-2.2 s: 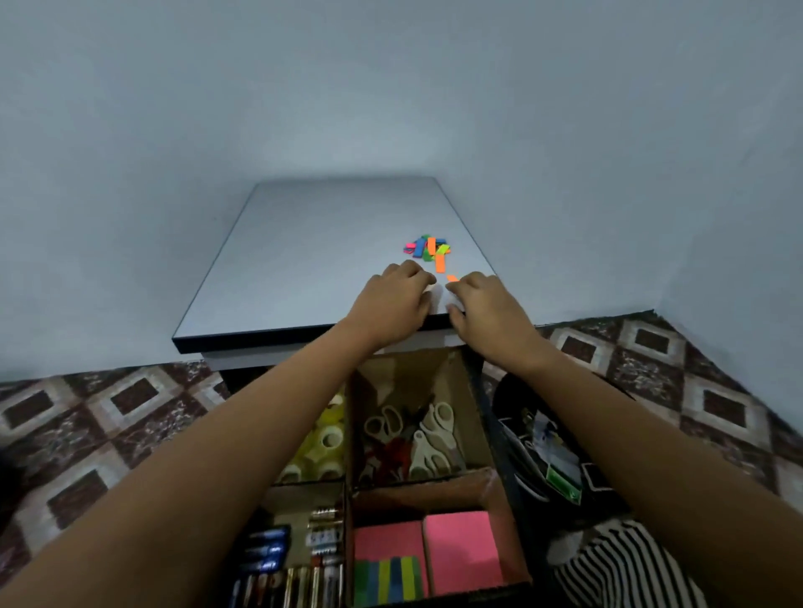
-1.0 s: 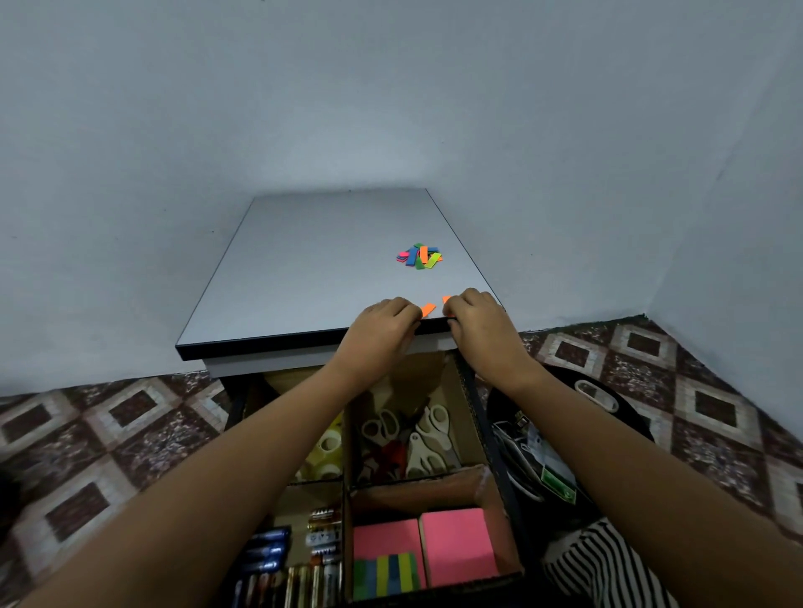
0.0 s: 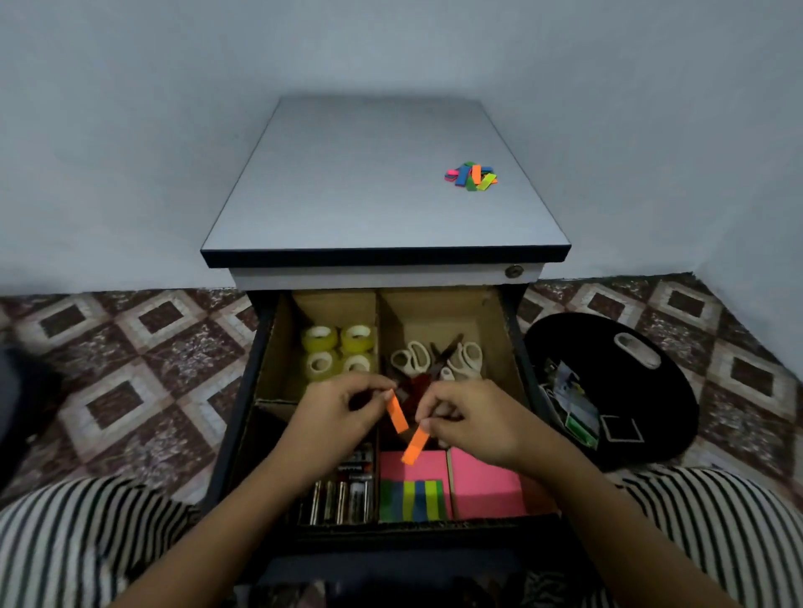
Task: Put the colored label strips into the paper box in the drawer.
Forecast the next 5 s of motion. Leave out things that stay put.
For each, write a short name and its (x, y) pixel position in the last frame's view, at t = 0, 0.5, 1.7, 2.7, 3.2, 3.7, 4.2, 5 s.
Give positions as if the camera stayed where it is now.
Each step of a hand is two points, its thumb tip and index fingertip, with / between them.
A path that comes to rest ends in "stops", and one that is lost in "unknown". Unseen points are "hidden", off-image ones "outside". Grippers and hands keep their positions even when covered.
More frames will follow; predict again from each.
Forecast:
orange label strip: (415, 446) (412, 503) (403, 509) stops
orange label strip: (397, 412) (385, 418) (387, 419) (409, 419) (421, 506) (417, 506) (415, 506) (413, 498)
left hand: (390, 390)/(400, 381) (380, 397)/(393, 389) (381, 398)/(391, 391) (392, 418)/(395, 417) (379, 402)/(379, 395) (378, 409)/(380, 397) (378, 409)/(380, 397) (383, 375)/(384, 365)
right hand: (422, 417)/(415, 423) (414, 469)/(400, 476) (400, 484)/(398, 485) (419, 419)/(411, 420) (421, 482)/(404, 494) (413, 483)/(403, 482) (411, 480)/(404, 481) (420, 368)/(415, 351)

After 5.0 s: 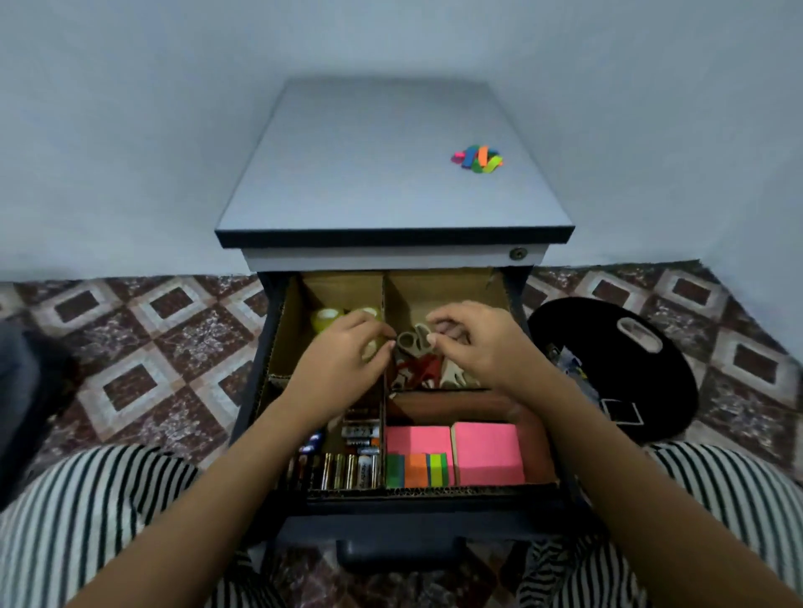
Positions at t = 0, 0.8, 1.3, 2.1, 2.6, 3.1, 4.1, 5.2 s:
yellow label strip: (493, 164) (493, 164) (497, 160) hidden hidden (498, 190) (432, 379) (399, 437)
blue label strip: (470, 157) (470, 157) (471, 156) (458, 190) (452, 182) (459, 171) (410, 364) (394, 356)
green label strip: (478, 167) (478, 167) (478, 167) (456, 204) (456, 197) stops
pink label strip: hidden hidden hidden (463, 193) hidden hidden (433, 187) (433, 187)
left hand: (392, 345)/(393, 336) (467, 183)/(463, 174) (468, 172)/(461, 163) (447, 192)/(444, 191) (444, 187)/(444, 176) (439, 171)/(441, 170) (389, 363)/(394, 362) (380, 353)/(383, 354)
right hand: (429, 338)/(424, 322) (489, 182)/(493, 172) (492, 171)/(494, 176) (497, 191)/(497, 192) (510, 194)/(504, 191) (489, 209)/(492, 202) (441, 366)/(439, 369) (423, 426)/(414, 433)

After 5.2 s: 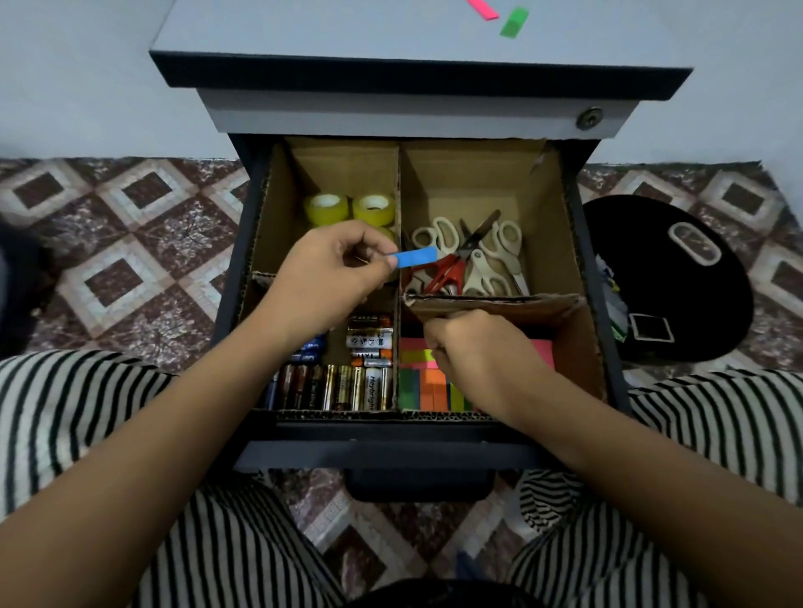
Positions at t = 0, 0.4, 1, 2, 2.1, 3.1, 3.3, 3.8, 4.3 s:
blue label strip: (415, 257) (417, 260) (435, 283) (428, 328) (426, 346) (409, 347) (412, 360) (412, 362) (421, 361)
left hand: (396, 254)/(401, 255) (397, 257)/(404, 256) (413, 280)/(422, 278) (376, 241)/(381, 240) (375, 248)/(374, 243) (378, 269)/(377, 264) (379, 268)/(379, 266) (378, 269)/(380, 267) (378, 263)/(377, 260)
right hand: (444, 343)/(433, 351) (439, 350)/(423, 360) (473, 260)/(465, 250) (445, 321)/(444, 327) (445, 335)/(436, 341) (421, 345)/(414, 345) (422, 351)/(414, 352) (421, 348)/(415, 357) (439, 305)/(436, 314)

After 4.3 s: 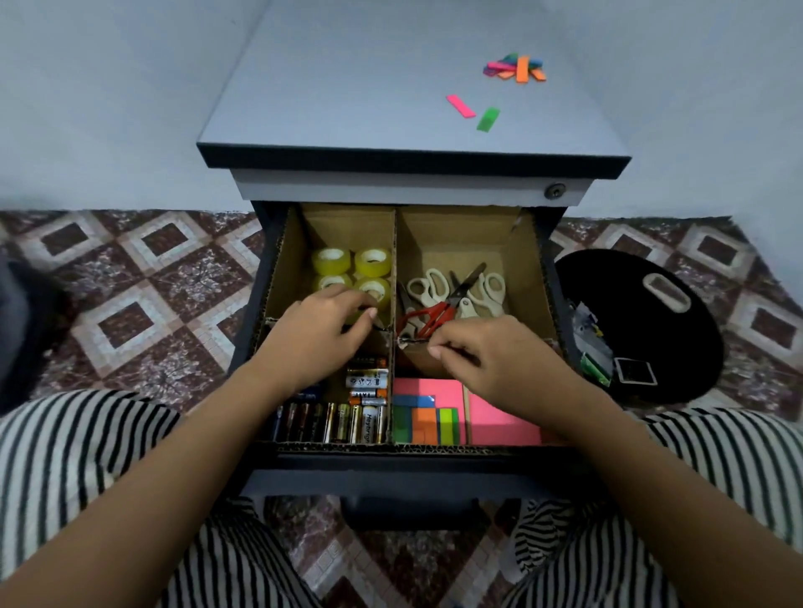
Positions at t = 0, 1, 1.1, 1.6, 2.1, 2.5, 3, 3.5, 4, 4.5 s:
green label strip: (488, 119) (490, 116) (490, 113) (494, 129) (492, 174) (455, 343) (430, 390) (417, 392) stops
pink label strip: (460, 105) (477, 110) (475, 111) (465, 116) (439, 229) (417, 328) (402, 316) (402, 320) (405, 321) (417, 324)
left hand: (376, 307)/(376, 304) (472, 113)/(475, 97) (476, 113)/(474, 103) (465, 166)/(467, 146) (464, 166)/(462, 167) (410, 314)/(421, 316) (391, 305)/(399, 306) (394, 304)/(400, 306) (398, 306)/(406, 309) (409, 311)/(415, 312)
right hand: (430, 345)/(428, 353) (501, 117)/(492, 103) (495, 118)/(488, 110) (490, 173)/(492, 152) (496, 158)/(490, 158) (461, 328)/(456, 328) (438, 377)/(438, 382) (437, 382)/(430, 387) (432, 389)/(424, 392) (448, 322)/(444, 318)

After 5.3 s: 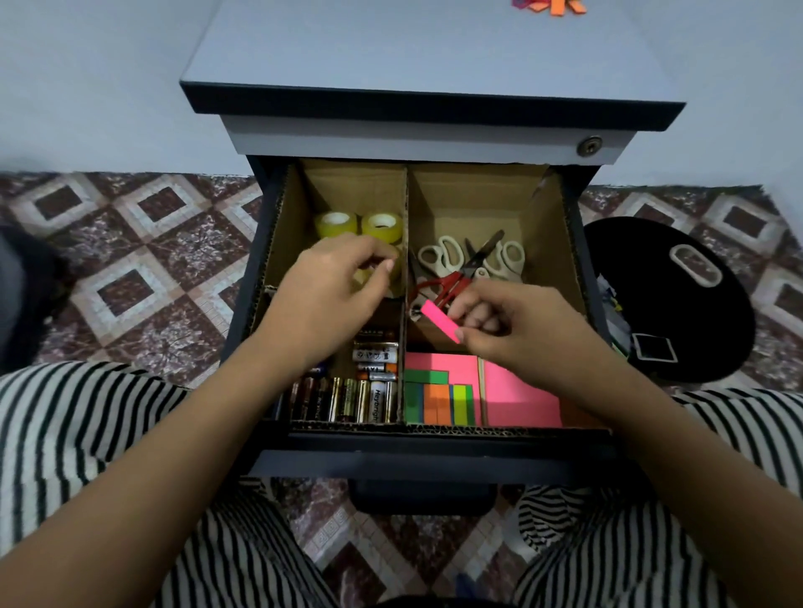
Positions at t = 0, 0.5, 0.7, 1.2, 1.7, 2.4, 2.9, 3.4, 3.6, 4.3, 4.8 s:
pink label strip: (442, 321) (430, 357) (426, 361) stops
orange label strip: (558, 5) (558, 5) (558, 5) (558, 5) (558, 5) (558, 5) (558, 5) (558, 5) outside (548, 17) (535, 70)
orange label strip: (577, 6) (577, 6) (577, 6) (577, 6) (577, 6) (577, 6) (577, 6) (577, 6) (577, 6) (571, 21) (562, 51)
left hand: (390, 262)/(392, 259) (399, 294)/(396, 274) (400, 294)/(398, 276) (399, 294)/(397, 279) (399, 294)/(397, 278) (388, 276)/(400, 242) (480, 101)/(494, 68) (550, 19)/outside (556, 17)/(546, 11) (563, 22)/(537, 42) (539, 109)/(527, 102)
right hand: (458, 330)/(448, 325) (447, 341)/(439, 354) (447, 348)/(432, 357) (448, 360)/(426, 361) (444, 356)/(419, 352) (485, 278)/(472, 290) (568, 53)/(560, 35) (589, 12)/outside (588, 15)/outside (583, 20)/(585, 38) (580, 48)/(568, 45)

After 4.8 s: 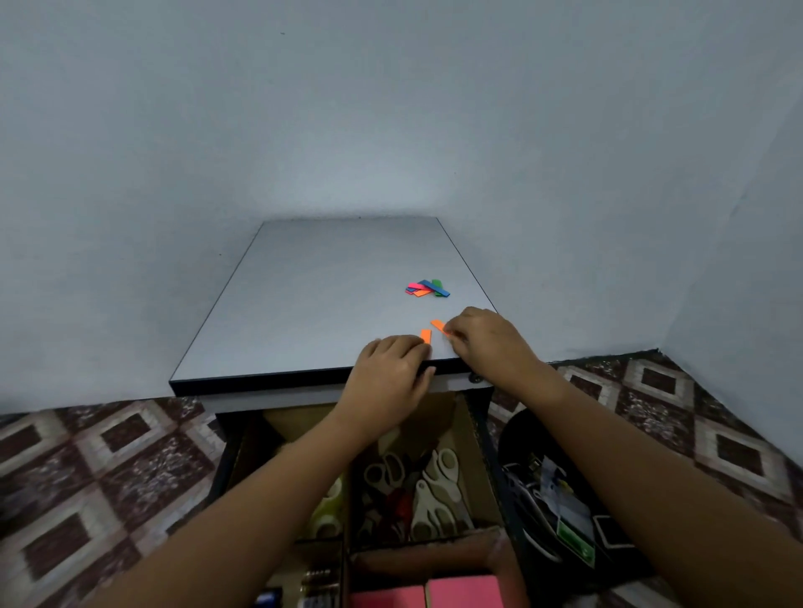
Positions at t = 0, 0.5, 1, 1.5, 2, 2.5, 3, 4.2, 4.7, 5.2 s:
orange label strip: (425, 337) (422, 384) (363, 502) (347, 513) (348, 515) (349, 515) (350, 517) (375, 556) outside (369, 607)
orange label strip: (439, 326) (446, 347) (421, 463) (388, 601) outside (369, 607) outside outside outside hidden
left hand: (428, 368)/(423, 359) (420, 387)/(419, 381) (351, 492)/(356, 494) (327, 512)/(329, 514) (328, 512)/(330, 514) (330, 513)/(332, 513) (332, 514)/(334, 514) (326, 508)/(337, 509) (315, 531)/(319, 522) (314, 526)/(322, 518)
right hand: (448, 327)/(443, 321) (459, 357)/(455, 352) (438, 456)/(430, 454) (404, 596)/(397, 600) (386, 585)/(383, 597) (392, 594)/(380, 599) (380, 593)/(366, 583) (384, 558)/(374, 561) (387, 595)/(380, 606) (388, 599)/(368, 605)

